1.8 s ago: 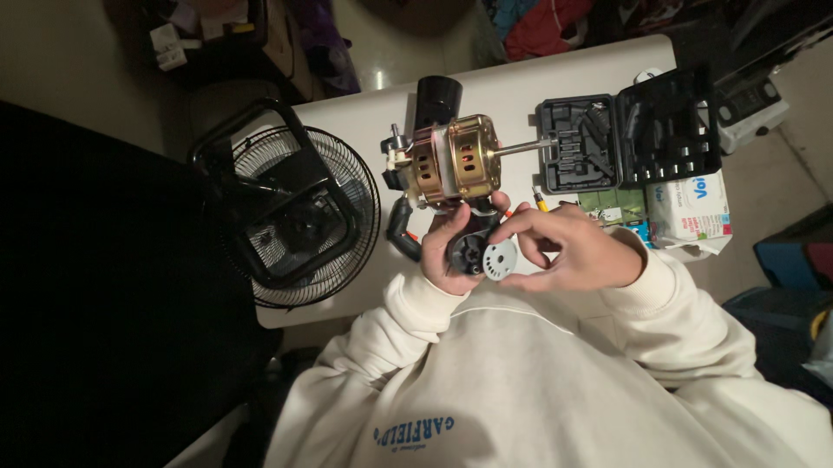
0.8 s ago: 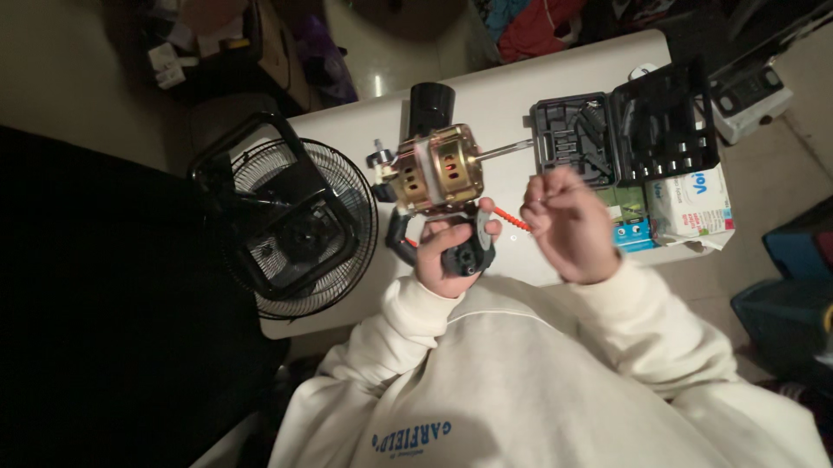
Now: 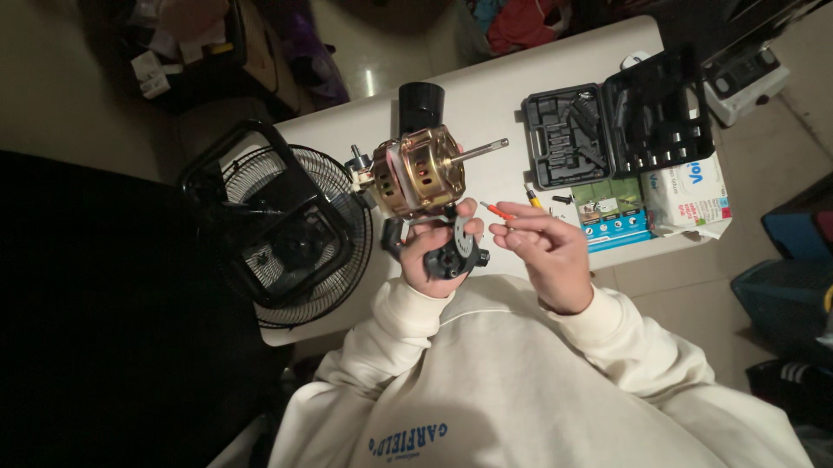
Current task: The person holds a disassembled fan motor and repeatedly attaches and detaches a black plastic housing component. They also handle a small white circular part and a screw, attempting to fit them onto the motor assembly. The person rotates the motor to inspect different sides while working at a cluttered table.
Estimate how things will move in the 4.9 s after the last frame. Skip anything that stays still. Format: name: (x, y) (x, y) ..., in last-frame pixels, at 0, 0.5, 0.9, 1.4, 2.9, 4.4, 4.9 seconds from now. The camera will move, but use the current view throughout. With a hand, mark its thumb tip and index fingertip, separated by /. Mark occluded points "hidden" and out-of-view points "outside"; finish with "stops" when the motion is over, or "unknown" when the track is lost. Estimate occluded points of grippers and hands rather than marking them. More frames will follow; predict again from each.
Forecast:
small white perforated disc: (463, 237) (469, 241) (466, 235) (457, 250) (455, 255) (468, 247) (464, 254)
small metal screw: (508, 229) (476, 240) (468, 237) (460, 249) (459, 255) hidden (485, 252)
left hand: (443, 235)/(441, 190) (447, 235)/(455, 202) (448, 224)/(458, 197) (448, 227)/(452, 179) (438, 226)/(447, 185) (454, 225)/(459, 190) (448, 230)/(462, 198)
right hand: (513, 237)/(509, 223) (483, 248)/(488, 233) (482, 249)/(481, 233) (478, 261)/(467, 241) (470, 261)/(470, 247) (477, 275)/(466, 257) (502, 250)/(493, 245)

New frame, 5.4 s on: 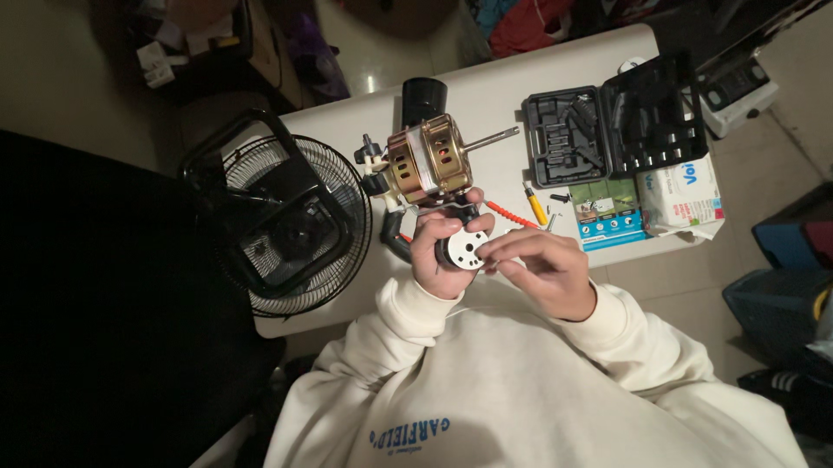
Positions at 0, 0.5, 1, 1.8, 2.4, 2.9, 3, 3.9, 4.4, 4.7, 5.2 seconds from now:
small white perforated disc: (469, 248) (484, 234) (480, 220) (479, 218) (480, 219) (482, 227) (482, 228) (502, 227) (482, 236) (467, 254) (460, 262)
left hand: (453, 229)/(457, 187) (451, 219)/(468, 189) (464, 231)/(465, 175) (466, 228)/(465, 167) (467, 229)/(466, 168) (464, 239)/(482, 197) (465, 239)/(485, 204) (440, 213)/(469, 192) (456, 217)/(464, 172) (457, 225)/(469, 169) (453, 230)/(464, 169)
right hand: (503, 264)/(499, 256) (517, 251)/(524, 244) (497, 260)/(499, 252) (484, 276)/(482, 258) (487, 268)/(486, 258) (507, 248)/(515, 236) (508, 240)/(515, 228) (517, 234)/(527, 225) (508, 245)/(507, 243) (491, 260)/(481, 258) (476, 272)/(470, 265)

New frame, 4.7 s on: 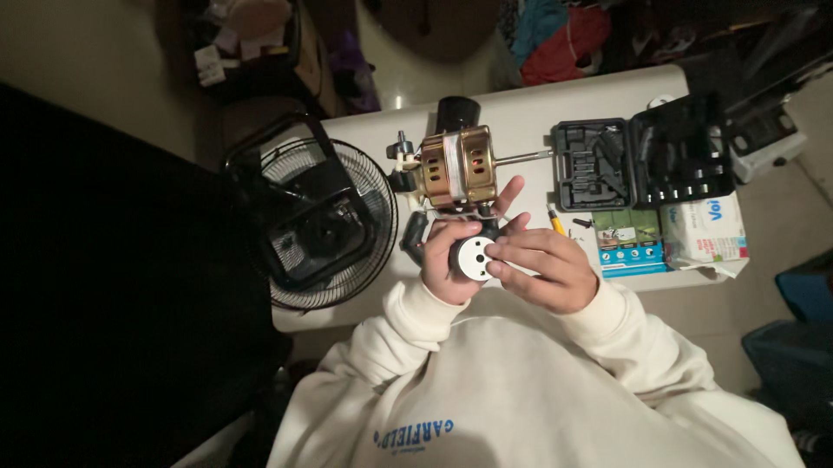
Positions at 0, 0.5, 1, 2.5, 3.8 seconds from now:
brass fan motor with black plastic bracket: (457, 168) (448, 175) (443, 174) (430, 185) (373, 212)
small white perforated disc: (479, 259) (473, 265) (560, 229) hidden hidden
left hand: (472, 230)/(487, 178) (468, 235)/(482, 178) (464, 240)/(469, 178) (443, 238)/(447, 198) (393, 252)/(390, 219)
right hand: (502, 266)/(493, 262) (486, 277)/(482, 267) (593, 228)/(591, 229) (577, 200)/(576, 200) (479, 289)/(485, 268)

